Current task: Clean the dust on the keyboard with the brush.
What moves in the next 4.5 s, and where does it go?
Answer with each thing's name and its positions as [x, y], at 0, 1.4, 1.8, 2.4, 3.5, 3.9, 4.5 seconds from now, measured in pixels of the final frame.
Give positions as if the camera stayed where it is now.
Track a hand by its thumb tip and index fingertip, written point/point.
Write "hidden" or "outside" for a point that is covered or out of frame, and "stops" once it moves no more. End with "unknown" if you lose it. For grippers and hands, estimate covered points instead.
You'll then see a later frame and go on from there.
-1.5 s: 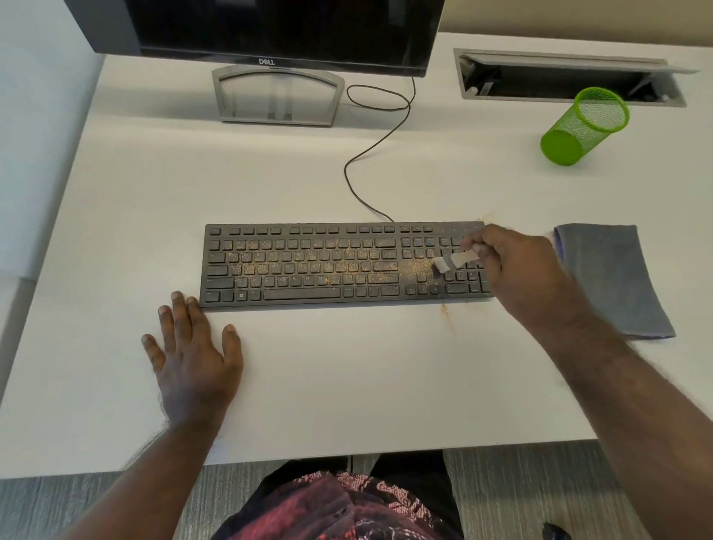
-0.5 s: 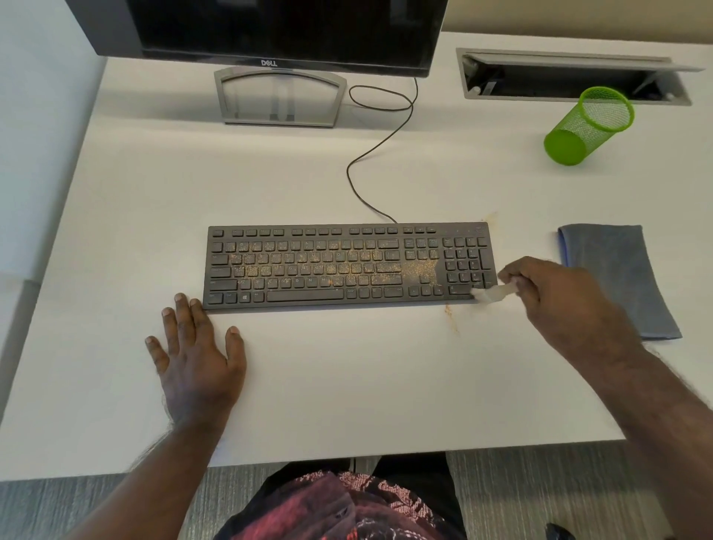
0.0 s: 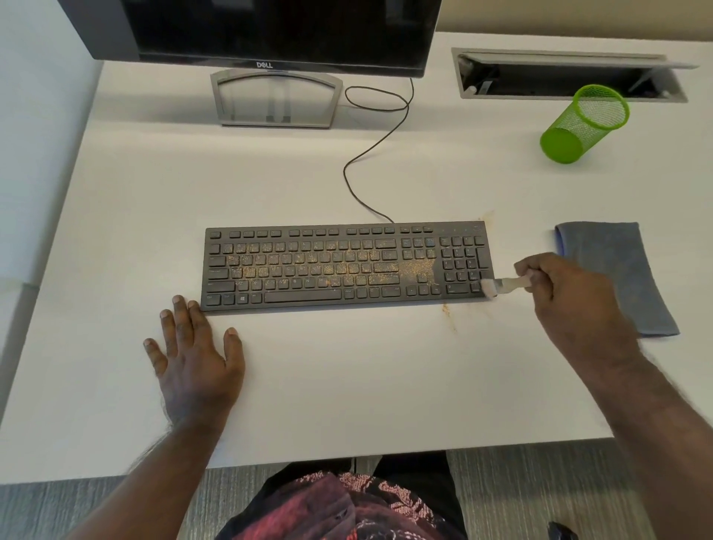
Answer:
small flat brush with pale handle: [502, 286] [463, 241] [461, 225] [457, 222] [458, 216] [459, 250] [462, 248]
right hand: [535, 271]/[518, 267] [482, 225]/[463, 232] [489, 203]/[469, 207] [488, 198]/[468, 200] [485, 193]/[469, 190] [489, 224]/[471, 227] [487, 233]/[470, 236]

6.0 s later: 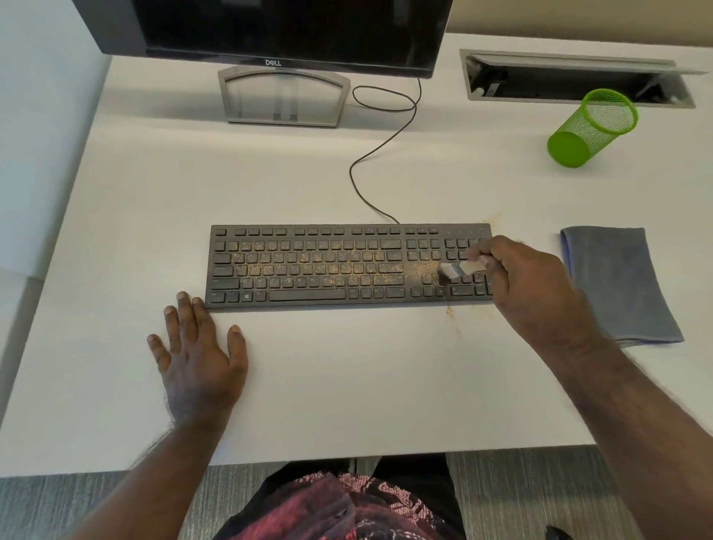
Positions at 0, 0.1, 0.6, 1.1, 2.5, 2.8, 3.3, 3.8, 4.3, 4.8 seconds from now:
small flat brush with pale handle: [460, 268] [461, 273] [436, 265] [424, 272] [415, 272] [422, 294] [428, 271] [423, 277] [441, 280] [448, 280]
right hand: [488, 257]/[473, 253] [487, 257]/[472, 253] [464, 246]/[449, 242] [447, 253]/[432, 250] [439, 248]/[425, 248] [445, 269]/[430, 268] [454, 254]/[437, 251] [449, 262]/[430, 264] [462, 257]/[445, 258] [476, 260]/[460, 256]

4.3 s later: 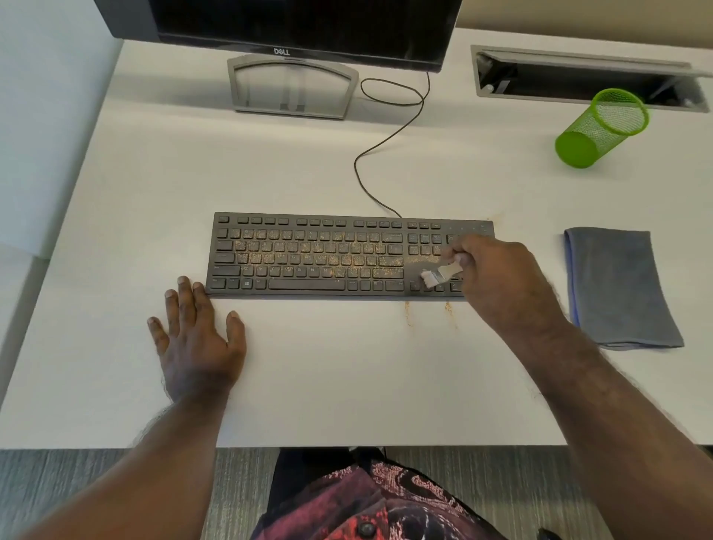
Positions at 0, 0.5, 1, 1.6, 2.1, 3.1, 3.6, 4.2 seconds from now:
small flat brush with pale handle: [440, 274] [448, 275] [450, 287] [453, 263] [440, 274] [450, 272] [465, 297] [459, 290]
right hand: [463, 252]/[445, 253] [476, 255]/[460, 252] [476, 259]/[461, 255] [481, 241]/[469, 238] [466, 256]/[447, 259] [479, 256]/[462, 257] [491, 269]/[474, 273] [491, 269]/[471, 271]

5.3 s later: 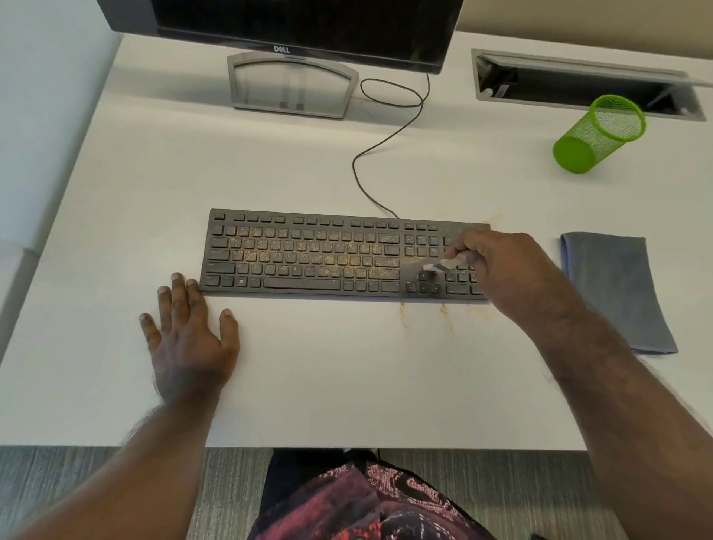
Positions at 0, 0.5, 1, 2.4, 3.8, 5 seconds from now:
small flat brush with pale handle: [442, 265] [452, 277] [458, 278] [487, 295] [425, 244] [416, 253]
right hand: [467, 252]/[448, 257] [473, 259]/[457, 265] [484, 254]/[470, 254] [517, 275]/[499, 272] [452, 232]/[434, 232] [441, 222]/[424, 228]

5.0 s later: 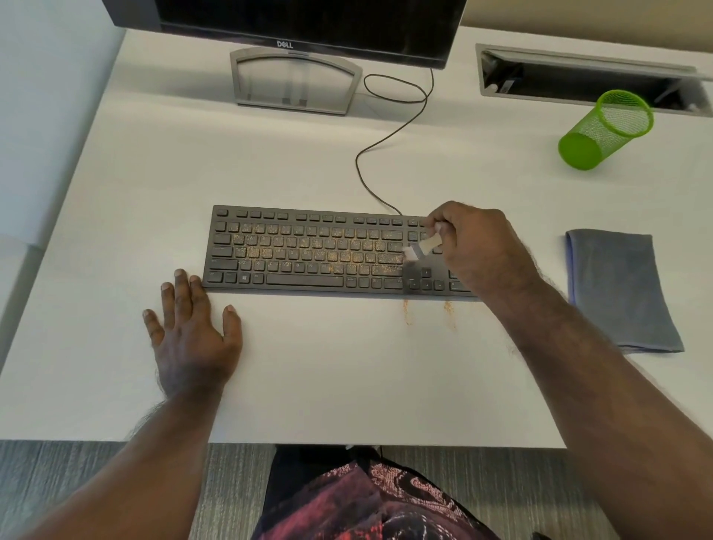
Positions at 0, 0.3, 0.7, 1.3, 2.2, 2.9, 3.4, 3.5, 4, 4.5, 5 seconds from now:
small flat brush with pale handle: [420, 249] [433, 247] [428, 262] [429, 261] [419, 269] [422, 265] [421, 289] [431, 269] [434, 262] [435, 284] [467, 280]
right hand: [445, 218]/[428, 224] [458, 226]/[440, 230] [456, 241]/[438, 243] [455, 240]/[439, 239] [444, 235]/[427, 239] [448, 238]/[431, 240] [445, 258]/[429, 262] [460, 240]/[443, 242] [461, 240]/[445, 239] [459, 256]/[444, 258] [497, 256]/[479, 255]

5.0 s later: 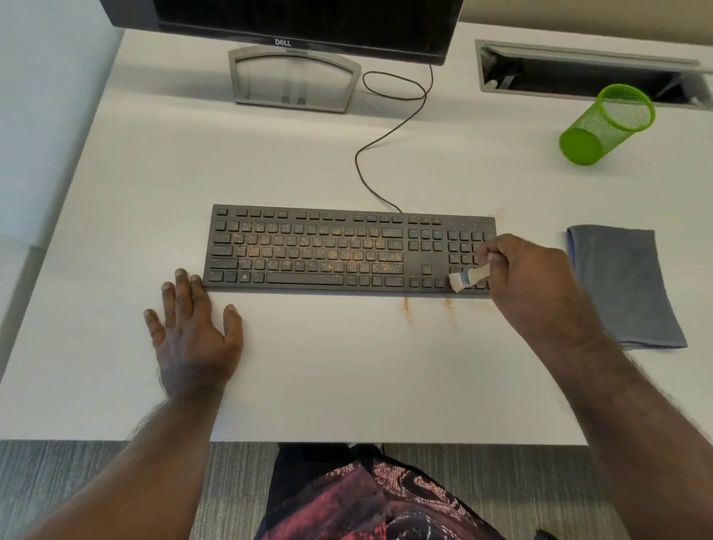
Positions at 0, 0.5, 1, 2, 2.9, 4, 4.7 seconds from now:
small flat brush with pale handle: [468, 277] [458, 235] [425, 234] [409, 261] [408, 262] [418, 271] [417, 246]
right hand: [497, 252]/[479, 251] [491, 220]/[474, 217] [452, 217]/[436, 217] [433, 242]/[414, 249] [433, 246]/[416, 250] [445, 244]/[426, 248] [442, 228]/[424, 231]

